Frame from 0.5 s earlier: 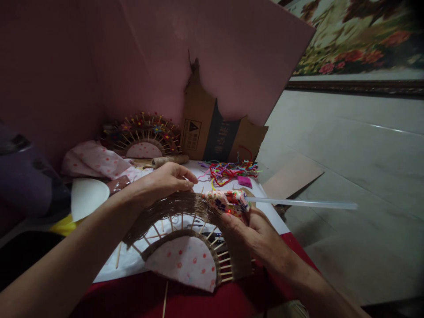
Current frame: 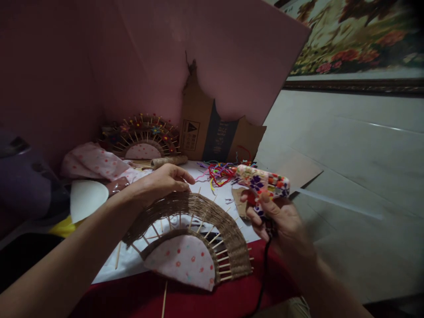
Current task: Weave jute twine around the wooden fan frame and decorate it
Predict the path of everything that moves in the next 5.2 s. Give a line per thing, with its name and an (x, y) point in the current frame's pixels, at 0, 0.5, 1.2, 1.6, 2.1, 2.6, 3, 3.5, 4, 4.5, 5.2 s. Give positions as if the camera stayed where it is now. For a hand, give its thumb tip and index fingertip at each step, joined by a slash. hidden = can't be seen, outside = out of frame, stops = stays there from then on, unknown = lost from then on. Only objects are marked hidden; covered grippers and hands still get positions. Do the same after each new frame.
jute-woven fan frame with dotted fabric center: (187, 232) (188, 230) (179, 225) (169, 220) (173, 220) (173, 219) (173, 217) (173, 217) (173, 218) (176, 220) (177, 218)
floral-patterned hot glue gun: (264, 184) (274, 198) (264, 206) (246, 207) (247, 201) stops
left hand: (194, 190)/(196, 185) (190, 191)/(192, 185) (182, 186)/(185, 179) (172, 179)/(176, 173) (177, 175)/(180, 174) (180, 185)/(182, 178) (177, 181)/(178, 183) (178, 181)/(178, 183) (181, 168)/(174, 180) (173, 163)/(174, 174) (164, 179)/(173, 173)
right hand: (261, 192)/(245, 195) (270, 203)/(271, 191) (266, 210)/(266, 189) (245, 199)/(237, 179) (181, 195)/(181, 170) (183, 191)/(185, 171) (184, 188)/(185, 169) (183, 189)/(183, 168) (191, 173)/(192, 164) (181, 189)/(183, 166) (186, 187)/(188, 169)

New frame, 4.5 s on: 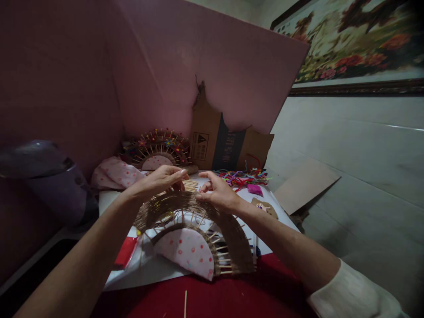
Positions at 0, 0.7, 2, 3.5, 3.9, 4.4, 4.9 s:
floral-patterned hot glue gun: (261, 211) (261, 211) (261, 211) (261, 211) (261, 211) (271, 219) (294, 208)
left hand: (190, 173)/(190, 183) (181, 188)/(188, 183) (183, 193)/(188, 178) (179, 198)/(188, 185) (182, 196)/(190, 182) stops
right hand: (196, 197)/(197, 176) (201, 196)/(202, 178) (204, 196)/(204, 179) (194, 196)/(190, 177) (249, 180)/(246, 176) (266, 227)/(266, 221) (283, 210)/(279, 214)

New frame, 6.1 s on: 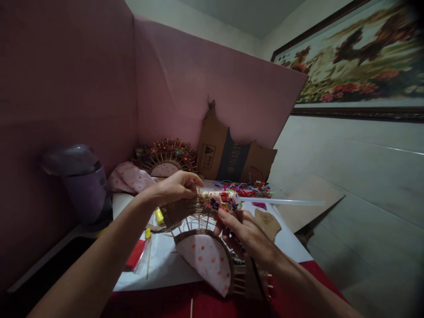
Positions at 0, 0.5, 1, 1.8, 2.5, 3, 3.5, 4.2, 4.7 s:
floral-patterned hot glue gun: (223, 202) (222, 202) (222, 201) (222, 200) (223, 199) (279, 194) (274, 219) hidden hidden
right hand: (219, 209)/(216, 235) (219, 209)/(218, 237) (219, 208)/(218, 237) (218, 207)/(218, 236) (219, 206)/(221, 236) (271, 199)/(267, 213) (270, 221)/(271, 219) (206, 203)/(205, 183) (206, 201)/(205, 185)

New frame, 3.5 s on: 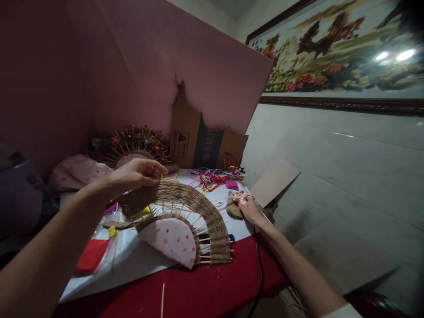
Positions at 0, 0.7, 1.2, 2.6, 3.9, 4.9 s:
left hand: (161, 183)/(167, 174) (166, 185)/(173, 177) (168, 192)/(176, 179) (169, 186)/(175, 178) (170, 184)/(175, 179) (168, 190)/(179, 178)
right hand: (240, 202)/(241, 200) (173, 192)/(173, 173) (174, 190)/(172, 174) (178, 185)/(173, 170) (177, 184)/(172, 169) (178, 165)/(175, 167)

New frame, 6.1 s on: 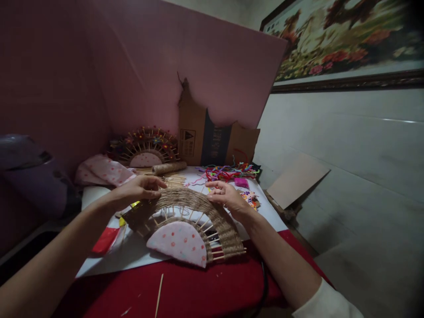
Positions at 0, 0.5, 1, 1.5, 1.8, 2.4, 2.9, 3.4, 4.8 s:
jute-woven fan frame with dotted fabric center: (184, 220) (187, 232) (186, 232) (184, 234) (183, 234) (178, 238) stops
left hand: (164, 195)/(167, 190) (182, 199)/(184, 188) (193, 207)/(197, 203) (184, 190)/(184, 193) (176, 187)/(178, 185) (193, 201)/(192, 207) (191, 198)/(191, 205) (188, 204)/(191, 205) (189, 204)/(190, 209)
right hand: (208, 199)/(207, 187) (207, 205)/(205, 194) (206, 205)/(205, 193) (205, 205)/(203, 193) (205, 206)/(204, 192) (204, 206)/(203, 189) (204, 204)/(204, 186) (204, 204)/(203, 188) (247, 202)/(250, 198)

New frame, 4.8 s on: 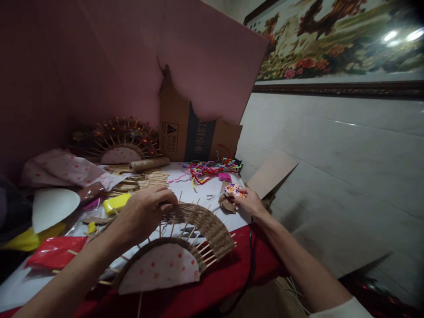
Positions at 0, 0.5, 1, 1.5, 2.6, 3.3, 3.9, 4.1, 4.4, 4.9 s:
jute-woven fan frame with dotted fabric center: (164, 240) (161, 241) (161, 242) (162, 242) (162, 242) (162, 242) (160, 243) (162, 245) (165, 251) (162, 251)
floral-patterned hot glue gun: (235, 192) (244, 176) (210, 194) (210, 201) (207, 202) (208, 199) (253, 167) (243, 190) (227, 194) (235, 183)
small brown cardboard scrap: (227, 200) (206, 211) stops
left hand: (172, 203)/(174, 208) (172, 205)/(174, 209) (173, 205)/(175, 210) (173, 205)/(175, 209) (173, 205)/(176, 210) (173, 205)/(176, 209) (174, 205)/(176, 208) (175, 206)/(177, 210) (180, 211)/(182, 215) (177, 211)/(182, 216)
right hand: (231, 196)/(233, 192) (246, 191)/(242, 192) (217, 204)/(216, 210) (209, 220)/(218, 227) (205, 222)/(218, 229) (204, 221)/(209, 227) (245, 180)/(249, 190) (239, 194)/(242, 195) (225, 203)/(226, 201) (233, 187)/(233, 187)

